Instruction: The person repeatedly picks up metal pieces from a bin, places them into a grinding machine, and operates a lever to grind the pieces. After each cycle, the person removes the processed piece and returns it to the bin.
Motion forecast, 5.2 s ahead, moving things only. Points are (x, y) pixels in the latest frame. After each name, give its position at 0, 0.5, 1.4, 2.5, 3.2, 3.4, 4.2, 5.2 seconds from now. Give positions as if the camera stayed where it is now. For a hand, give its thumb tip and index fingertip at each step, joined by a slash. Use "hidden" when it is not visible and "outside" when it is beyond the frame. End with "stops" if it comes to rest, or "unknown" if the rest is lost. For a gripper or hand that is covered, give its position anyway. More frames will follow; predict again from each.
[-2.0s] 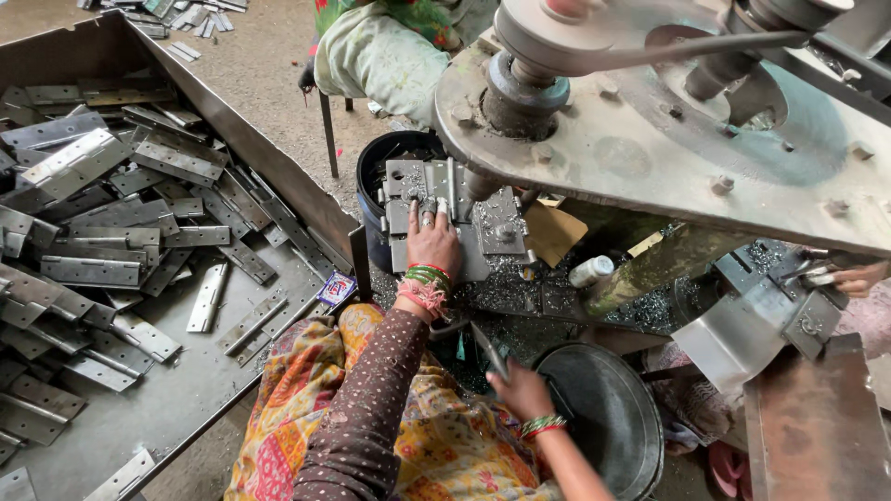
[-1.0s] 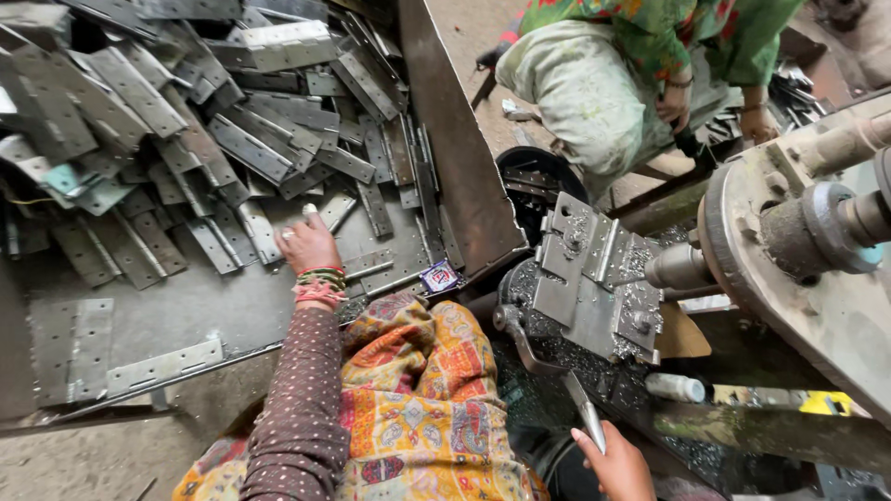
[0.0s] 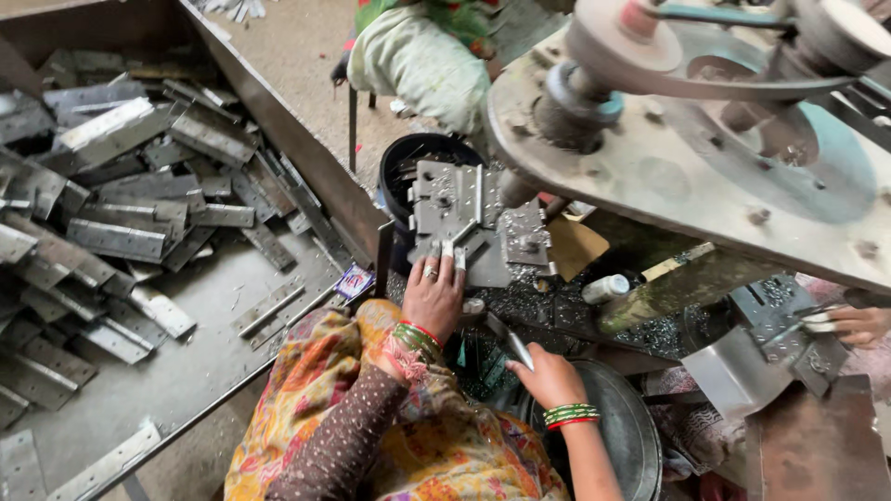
metal lever handle: (512, 342) (510, 342) (498, 358) (502, 344) (515, 340) (525, 350) (518, 343) (520, 352)
steel hinge: (476, 195) (476, 195) (471, 168) hidden hidden hidden hidden hidden
steel hinge: (465, 244) (482, 254) (473, 227) (469, 196) (482, 254) (493, 270) (430, 241) (480, 265)
left hand: (454, 279)/(454, 254) (492, 294)/(478, 264) (472, 257)/(468, 239) (469, 238)/(466, 236) (485, 297)/(483, 285) (498, 311)/(497, 297) (488, 248)/(482, 234) (485, 298)/(473, 281)
right hand: (508, 362)/(530, 359) (508, 362)/(529, 359) (497, 377)/(514, 384) (502, 370)/(523, 371) (533, 334)/(546, 328) (542, 335)/(554, 327) (540, 337)/(551, 330) (535, 339)/(546, 335)

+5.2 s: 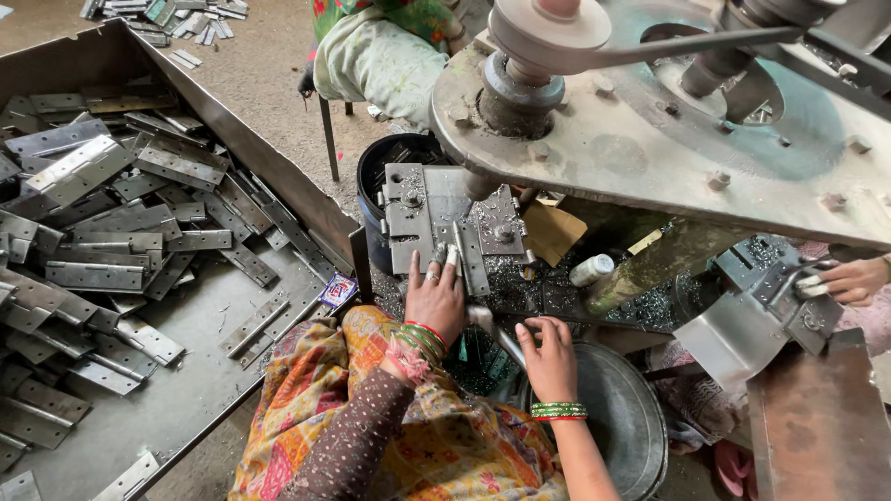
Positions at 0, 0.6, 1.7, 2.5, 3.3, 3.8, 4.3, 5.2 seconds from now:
metal lever handle: (507, 342) (492, 353) (493, 332) (491, 350) (500, 324) (505, 324) (498, 327) (489, 328)
steel hinge: (461, 260) (457, 242) (450, 205) (448, 189) stops
steel hinge: (149, 341) (149, 341) (149, 341) (149, 341) (96, 338) (169, 332) (196, 306) (456, 252)
left hand: (465, 292)/(453, 277) (456, 274)/(450, 257) (453, 245)/(447, 238) (449, 236)/(442, 236) (136, 333)/(116, 332) (186, 347)/(176, 339) (213, 322)/(190, 304) (468, 289)/(450, 267)
right hand: (520, 328)/(531, 323) (489, 368)/(511, 362) (489, 362)/(515, 360) (489, 370)/(507, 373) (515, 322)/(526, 315) (523, 326)/(534, 320) (515, 333)/(525, 327) (501, 340)/(515, 332)

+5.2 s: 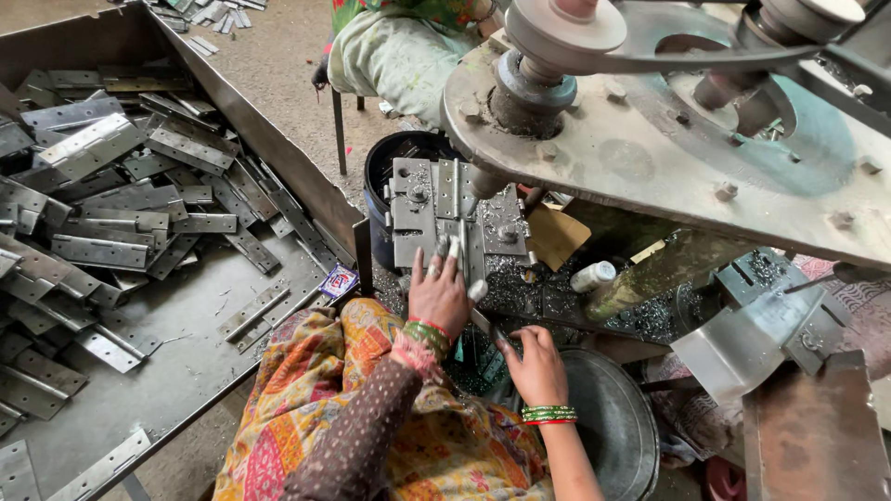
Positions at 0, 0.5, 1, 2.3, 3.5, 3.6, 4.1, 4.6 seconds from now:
metal lever handle: (490, 330) (487, 337) (492, 323) (492, 327) (509, 342) (502, 336) (503, 336) (496, 332)
steel hinge: (454, 189) (453, 176) (449, 162) hidden hidden hidden hidden hidden
steel hinge: (462, 250) (459, 236) (454, 221) (453, 189) (480, 286) (459, 252) (451, 238) (461, 239)
left hand: (471, 289)/(454, 266) (464, 271)/(451, 250) (457, 253)/(448, 238) (452, 232)/(450, 225) (464, 273)/(459, 262) (446, 255)/(441, 244) (447, 260)/(439, 229) (470, 275)/(456, 250)
right hand: (501, 342)/(516, 335) (495, 355)/(513, 352) (493, 351)/(515, 352) (492, 355)/(515, 356) (530, 325)/(543, 318) (529, 325)/(541, 319) (526, 327)/(539, 321) (510, 332)/(526, 327)

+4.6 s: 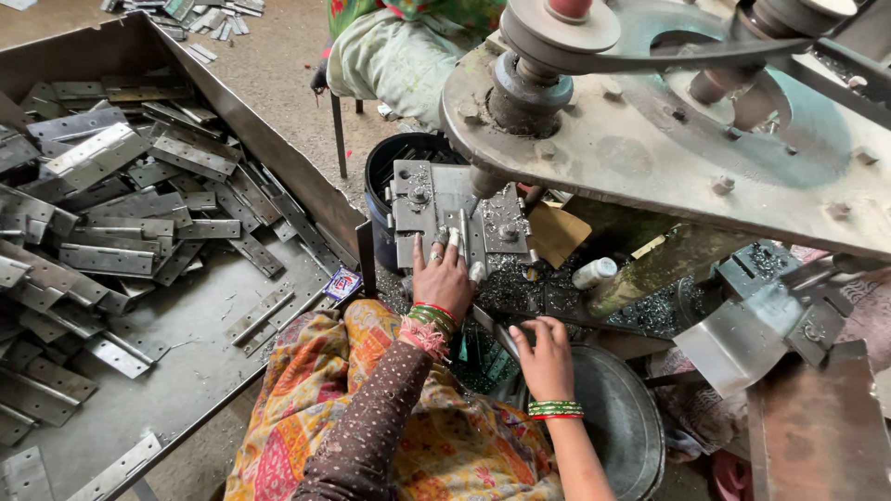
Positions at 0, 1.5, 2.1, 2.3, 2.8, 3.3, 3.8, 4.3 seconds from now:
metal lever handle: (498, 333) (488, 348) (489, 352) (486, 354) (502, 324) (503, 318) (492, 324) (492, 327)
steel hinge: (461, 242) (452, 205) (452, 191) stops
steel hinge: (123, 349) (123, 349) (123, 349) (123, 349) (123, 349) (137, 349) (407, 242) (458, 255)
left hand: (471, 277)/(455, 253) (456, 246)/(449, 237) (448, 238)/(442, 233) (443, 243)/(445, 227) (175, 324)/(152, 316) (156, 352)/(114, 361) (384, 281)/(372, 247) (458, 303)/(439, 264)
right hand: (513, 333)/(528, 327) (488, 370)/(508, 372) (487, 373)/(506, 378) (486, 378)/(505, 382) (503, 336)/(519, 318) (505, 332)/(522, 321) (494, 343)/(513, 336) (490, 346)/(512, 339)

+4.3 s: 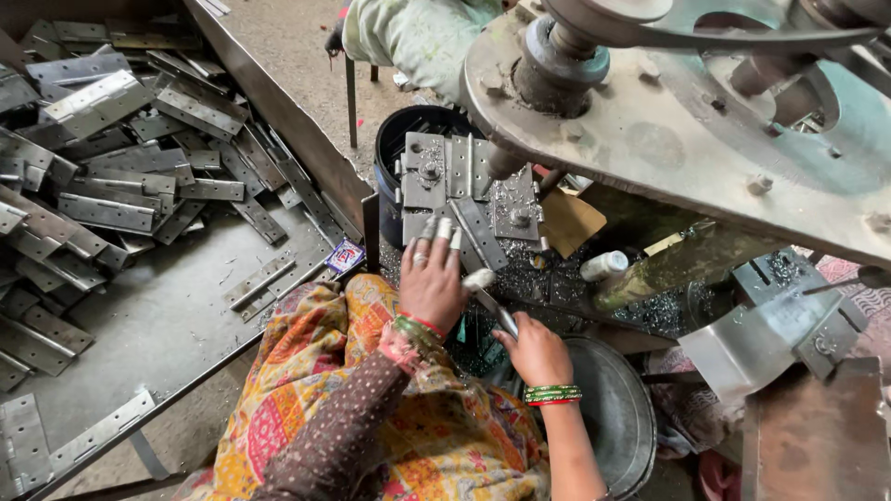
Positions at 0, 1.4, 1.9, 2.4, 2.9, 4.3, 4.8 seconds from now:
metal lever handle: (498, 313) (495, 315) (496, 316) (498, 319) (491, 334) (497, 330) (492, 335)
steel hinge: (471, 237) (471, 249) (472, 247) (468, 223) (469, 218) (469, 189) (466, 169)
left hand: (466, 286)/(450, 244) (431, 281)/(420, 241) (467, 299)/(447, 266) (480, 259)/(463, 242) (470, 262)/(459, 243) (462, 234)/(459, 234) (459, 211)/(456, 215)
right hand: (495, 332)/(518, 327) (493, 334)/(518, 329) (491, 334)/(516, 329) (499, 338)/(515, 329) (487, 361)/(505, 356) (493, 355)/(517, 352) (489, 356)/(507, 362)

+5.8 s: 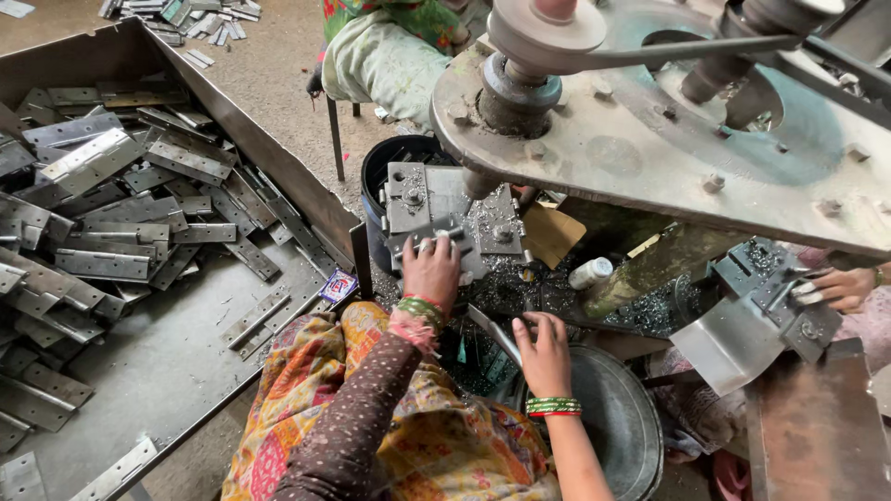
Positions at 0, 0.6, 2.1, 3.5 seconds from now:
steel hinge: (429, 242) (456, 240) (442, 230) (442, 200)
left hand: (463, 256)/(456, 238) (461, 285)/(451, 264) (469, 310)/(465, 283) (443, 245)/(441, 237)
right hand: (516, 325)/(528, 318) (510, 329)/(523, 324) (485, 352)/(510, 346) (488, 361)/(510, 358)

